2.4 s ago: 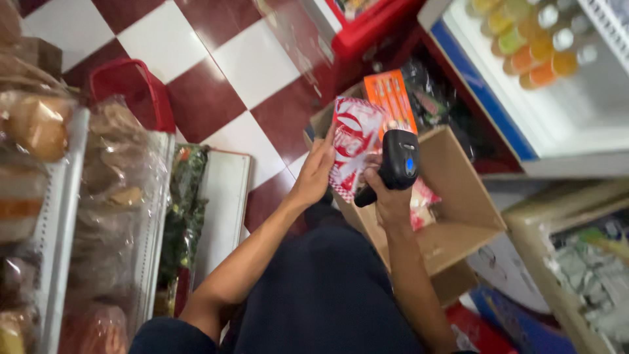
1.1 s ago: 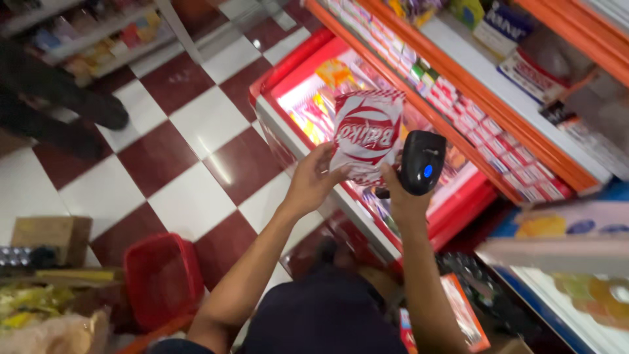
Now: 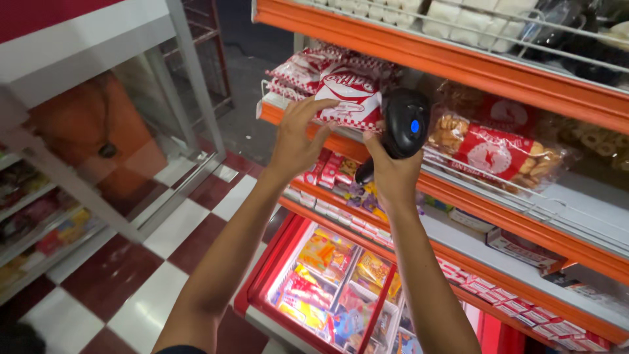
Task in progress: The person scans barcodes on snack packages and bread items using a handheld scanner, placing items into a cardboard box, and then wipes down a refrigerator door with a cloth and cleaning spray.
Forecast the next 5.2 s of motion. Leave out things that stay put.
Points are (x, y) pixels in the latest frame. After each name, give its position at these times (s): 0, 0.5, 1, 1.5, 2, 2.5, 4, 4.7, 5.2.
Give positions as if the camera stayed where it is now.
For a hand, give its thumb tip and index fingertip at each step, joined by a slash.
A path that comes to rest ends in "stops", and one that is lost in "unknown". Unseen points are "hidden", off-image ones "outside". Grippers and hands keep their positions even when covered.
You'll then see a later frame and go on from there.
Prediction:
black handheld barcode scanner: (404, 124) (386, 97) (487, 318) outside outside outside outside outside hidden
red and white snack bag: (349, 98) (339, 77) hidden hidden hidden hidden hidden hidden hidden
left hand: (334, 125)/(335, 103) (326, 82)/(326, 71) (421, 313)/(429, 307) outside outside outside outside outside outside
right hand: (367, 133)/(382, 122) (357, 107)/(367, 100) (484, 316)/(468, 294) outside outside outside outside outside outside

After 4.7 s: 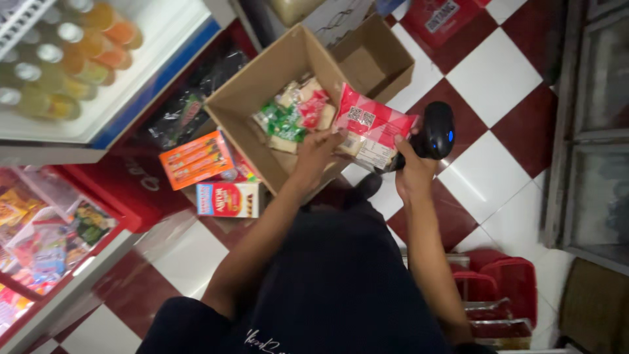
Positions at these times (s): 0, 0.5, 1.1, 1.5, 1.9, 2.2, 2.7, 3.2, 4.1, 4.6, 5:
black handheld barcode scanner: (435, 133) (537, 118) (579, 27) outside outside outside outside outside outside outside outside
pink Aoka bread packet: (371, 128) (469, 110) outside outside outside outside outside outside outside outside outside
left hand: (342, 131)/(351, 133) (458, 111)/(454, 106) (508, 43)/outside outside outside outside outside outside outside outside outside
right hand: (398, 139)/(416, 127) (502, 125)/(510, 117) (550, 38)/(554, 37) outside outside outside outside outside outside outside outside

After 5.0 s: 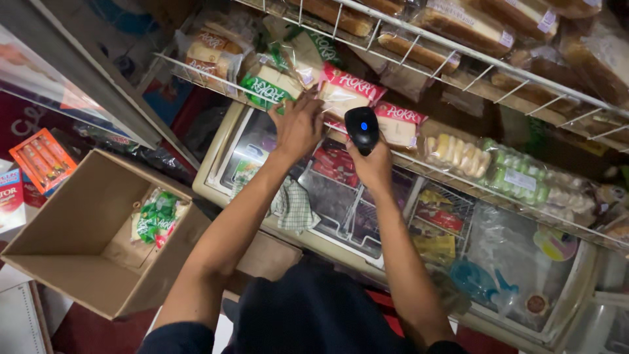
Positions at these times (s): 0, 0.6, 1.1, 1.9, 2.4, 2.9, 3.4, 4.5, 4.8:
black handheld barcode scanner: (362, 130) (280, 186) (174, 240) (161, 223) (161, 221) (174, 219) (167, 249) outside outside
pink Aoka bread packet: (164, 236) (164, 236) (164, 236) (180, 237) (186, 238) (109, 230) (151, 314) outside outside
left hand: (320, 117)/(321, 105) (241, 191)/(239, 189) (133, 265)/(135, 266) (176, 247)/(170, 239) (180, 246)/(177, 244) (120, 240)/(117, 239) (95, 332)/(91, 328) outside outside
right hand: (348, 143)/(360, 130) (266, 199)/(278, 188) (169, 257)/(172, 254) (151, 235)/(159, 233) (153, 235)/(159, 233) (166, 232)/(171, 227) (172, 285)/(162, 265) outside outside

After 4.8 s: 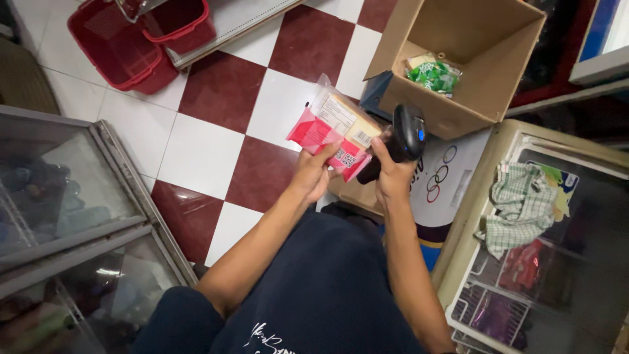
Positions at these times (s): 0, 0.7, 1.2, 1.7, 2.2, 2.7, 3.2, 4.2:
black handheld barcode scanner: (406, 135) (356, 166) (354, 171) (462, 187) (574, 291) (619, 339) outside outside
pink Aoka bread packet: (336, 131) (319, 119) (317, 123) (400, 166) (529, 229) (571, 276) outside outside
left hand: (336, 144)/(338, 136) (317, 132)/(323, 124) (317, 138)/(323, 128) (396, 191)/(403, 160) (512, 202)/(535, 170) (555, 265)/(613, 248) outside outside
right hand: (375, 143)/(390, 131) (334, 176)/(338, 178) (331, 180)/(331, 178) (458, 200)/(443, 183) (542, 269)/(557, 272) (593, 310)/(604, 317) (623, 321)/outside outside

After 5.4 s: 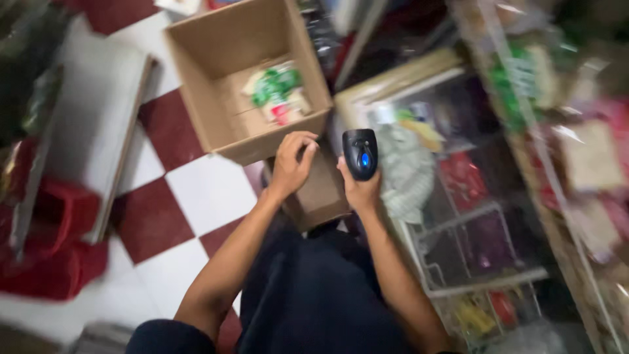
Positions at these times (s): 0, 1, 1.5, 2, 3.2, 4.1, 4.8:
black handheld barcode scanner: (360, 154) (270, 111) (269, 111) (316, 93) (346, 207) (280, 288) (252, 319)
pink Aoka bread packet: (286, 111) (287, 119) (294, 119) (272, 92) (267, 224) (202, 318) (181, 303)
left hand: (313, 145)/(312, 145) (283, 127)/(282, 122) (292, 128)/(291, 121) (275, 104)/(270, 108) (250, 236)/(246, 208) (198, 320)/(211, 298) (184, 307)/(195, 283)
right hand: (340, 161)/(344, 158) (271, 128)/(275, 104) (271, 122)/(276, 105) (296, 96)/(317, 94) (317, 219)/(329, 202) (249, 299)/(258, 289) (230, 337)/(240, 319)

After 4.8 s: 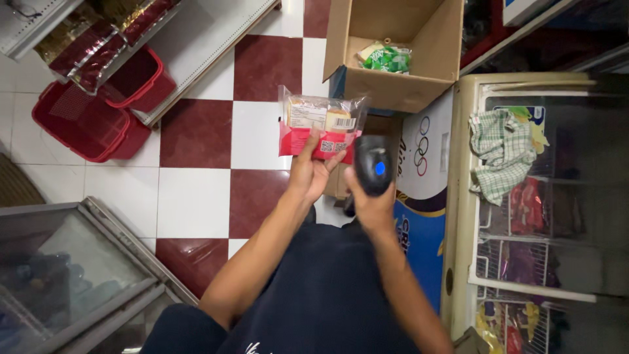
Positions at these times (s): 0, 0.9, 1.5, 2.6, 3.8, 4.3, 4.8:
black handheld barcode scanner: (372, 166) (459, 184) (593, 242) outside outside (504, 137) (439, 64)
pink Aoka bread packet: (319, 126) (410, 160) (550, 191) outside outside outside hidden
left hand: (314, 134)/(322, 127) (401, 180)/(411, 143) (531, 198)/(556, 160) outside outside (475, 114)/(473, 113) (390, 58)/(390, 60)
right hand: (348, 172)/(356, 166) (461, 187)/(449, 169) (564, 226)/(567, 217) outside outside (484, 135)/(487, 130) (429, 62)/(422, 66)

